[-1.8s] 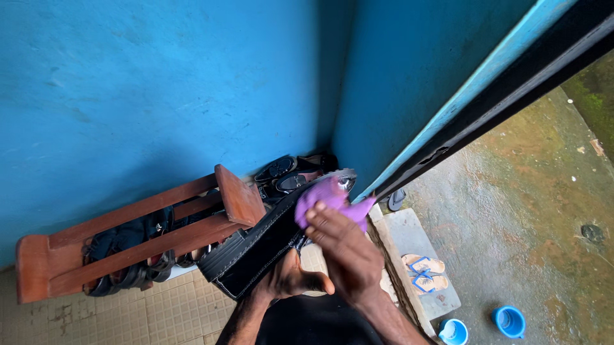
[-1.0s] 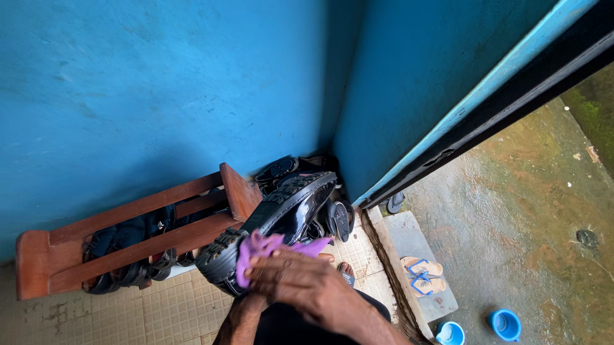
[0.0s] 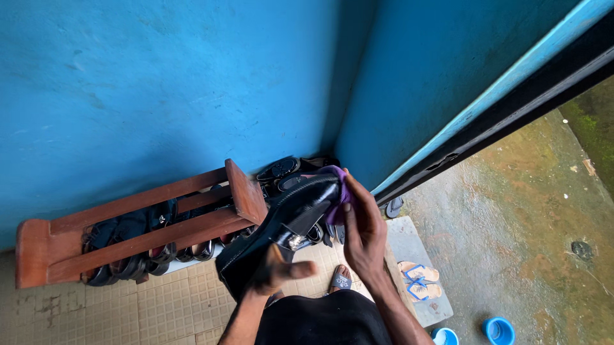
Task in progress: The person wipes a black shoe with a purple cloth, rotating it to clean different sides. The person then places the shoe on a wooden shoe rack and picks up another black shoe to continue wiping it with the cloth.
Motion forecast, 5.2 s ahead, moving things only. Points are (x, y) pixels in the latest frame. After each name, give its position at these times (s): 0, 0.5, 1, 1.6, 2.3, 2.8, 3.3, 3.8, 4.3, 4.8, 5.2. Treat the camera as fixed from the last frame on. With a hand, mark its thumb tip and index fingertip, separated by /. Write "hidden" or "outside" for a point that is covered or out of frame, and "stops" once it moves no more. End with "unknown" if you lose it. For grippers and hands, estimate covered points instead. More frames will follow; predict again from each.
purple cloth: (338, 192) (343, 169) (311, 217) (319, 232) (337, 186) (330, 189) (303, 238) (304, 244) (337, 177) (302, 220) (274, 244)
black loafer with metal emblem: (280, 225) (301, 219) (296, 204) (296, 204) (303, 211) (296, 206) (287, 186) (284, 188) (304, 218) (276, 250) (291, 230)
left hand: (299, 257)/(313, 212) (246, 216)/(308, 195) (227, 207)/(301, 192) (225, 202)/(298, 182) (236, 208)/(308, 189) (231, 203)/(289, 178) (220, 198)/(264, 166) (218, 198)/(237, 163) (273, 214)/(313, 203) (333, 270)/(315, 245) (304, 270)/(286, 247)
right hand: (344, 206)/(347, 176) (349, 215)/(336, 180) (325, 240)/(310, 216) (330, 245)/(316, 231) (336, 196)/(336, 179) (334, 197)/(330, 180) (305, 251)/(305, 244) (302, 251)/(308, 246) (336, 175)/(333, 167) (306, 223)/(298, 208) (272, 282)/(236, 262)

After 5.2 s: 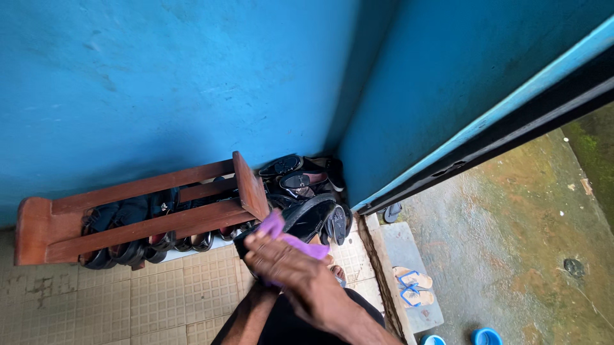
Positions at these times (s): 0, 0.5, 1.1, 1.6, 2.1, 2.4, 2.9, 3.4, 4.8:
purple cloth: (283, 240) (326, 209) (329, 218) (331, 169) (320, 184) (323, 162) (288, 236) (306, 190) (295, 239)
black loafer with metal emblem: (293, 228) (276, 241) (306, 190) (301, 170) (287, 159) (300, 172) (234, 139) (254, 137) (250, 217)
left hand: (304, 269)/(286, 245) (338, 273)/(320, 227) (277, 202)/(298, 173) (246, 180)/(246, 153) (230, 175)/(286, 151) (246, 184)/(255, 163) (161, 168)/(212, 122) (182, 165)/(236, 119) (219, 221)/(247, 204)
right hand: (279, 278)/(245, 255) (333, 220)/(320, 194) (329, 223)/(339, 189) (322, 202)/(328, 166) (314, 215)/(314, 173) (326, 190)/(327, 144) (309, 256)/(288, 227) (315, 225)/(296, 199) (307, 225)/(294, 219)

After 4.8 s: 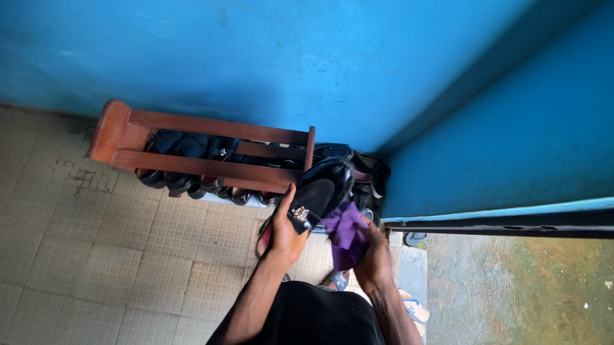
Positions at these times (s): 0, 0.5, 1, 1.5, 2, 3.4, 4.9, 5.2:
purple cloth: (345, 234) (286, 232) (284, 227) (291, 222) (271, 239) (276, 238) (312, 230) (314, 243)
black loafer with metal emblem: (317, 196) (258, 213) (256, 216) (256, 220) (241, 230) (248, 156) stops
left hand: (290, 189)/(315, 183) (236, 207)/(257, 201) (242, 223)/(251, 227) (231, 256)/(232, 243) (229, 268)/(231, 261) (247, 178)/(248, 183) (303, 219)/(299, 215) (315, 228)/(316, 229)
right hand: (363, 226)/(351, 214) (286, 203)/(291, 200) (286, 193)/(283, 202) (296, 183)/(289, 194) (265, 214)/(269, 209) (275, 217)/(276, 217) (320, 226)/(315, 229) (319, 234)/(325, 228)

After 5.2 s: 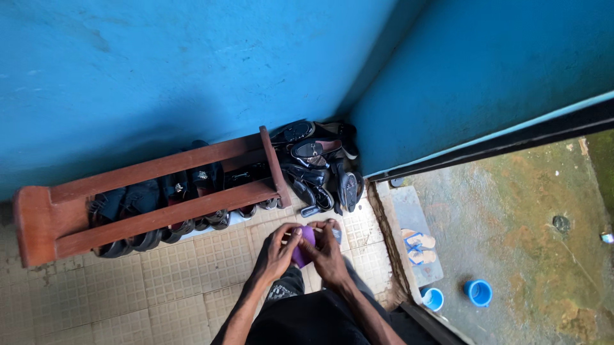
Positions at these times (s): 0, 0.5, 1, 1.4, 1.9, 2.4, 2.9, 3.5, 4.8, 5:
purple cloth: (303, 245) (336, 232) (357, 190) (341, 188) (341, 192) (347, 198) (353, 233) (396, 202) (457, 182) (465, 190)
glossy black shoe with tan sole: (319, 195) (319, 195) (319, 195) (319, 195) (319, 195) (337, 204) (330, 235) (361, 212) (357, 184) (362, 189)
left hand: (298, 232)/(300, 229) (329, 215)/(328, 211) (333, 214)/(330, 223) (338, 212)/(334, 213) (340, 221)/(334, 220) (345, 226)/(336, 222) (350, 221)/(337, 212) (374, 210)/(354, 193) (408, 218)/(391, 193) (399, 213)/(373, 188)
right hand: (304, 237)/(308, 226) (341, 220)/(328, 220) (344, 194)/(347, 193) (332, 186)/(336, 196) (334, 193)/(341, 184) (340, 201)/(350, 192) (346, 235)/(351, 226) (393, 212)/(391, 192) (444, 182)/(437, 163) (452, 184)/(447, 167)

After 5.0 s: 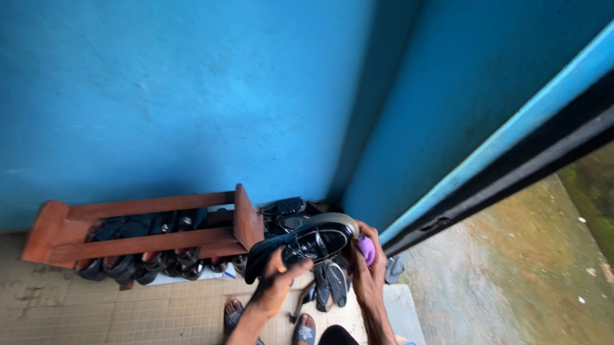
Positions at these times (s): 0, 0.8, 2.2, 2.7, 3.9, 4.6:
purple cloth: (366, 249) (376, 257) (371, 229) (346, 227) (332, 225) (317, 235)
glossy black shoe with tan sole: (303, 247) (303, 264) (288, 257) (290, 253) (311, 241) (312, 237)
left hand: (309, 263)/(300, 242) (348, 313)/(322, 263) (342, 302)/(325, 252) (337, 309)/(321, 273) (274, 262)/(317, 233) (265, 248)/(319, 229)
right hand: (354, 242)/(353, 227) (365, 245)/(364, 230) (375, 231)/(375, 219) (350, 238)/(345, 221) (343, 237)/(336, 218) (325, 251)/(321, 232)

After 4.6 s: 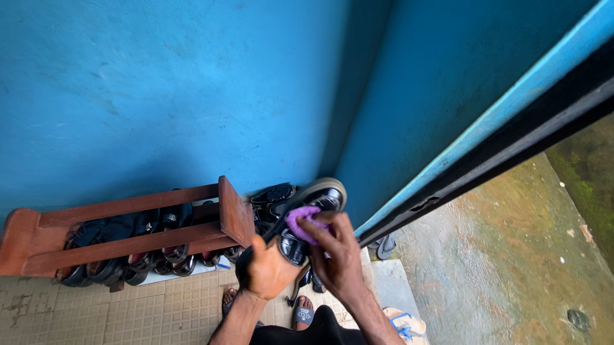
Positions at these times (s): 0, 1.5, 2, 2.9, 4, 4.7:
purple cloth: (303, 222) (301, 235) (306, 226) (298, 234) (312, 204) (332, 187)
glossy black shoe with tan sole: (296, 228) (289, 218) (284, 219) (287, 224) (292, 221) (289, 227)
left hand: (249, 242)/(307, 215) (235, 220)/(303, 201) (228, 216)/(298, 198) (250, 227)/(307, 213) (236, 219)/(304, 201) (252, 235)/(305, 217)
right hand: (314, 238)/(307, 219) (302, 246)/(300, 227) (312, 243)/(308, 222) (304, 245)/(296, 229) (319, 228)/(308, 204) (339, 214)/(328, 187)

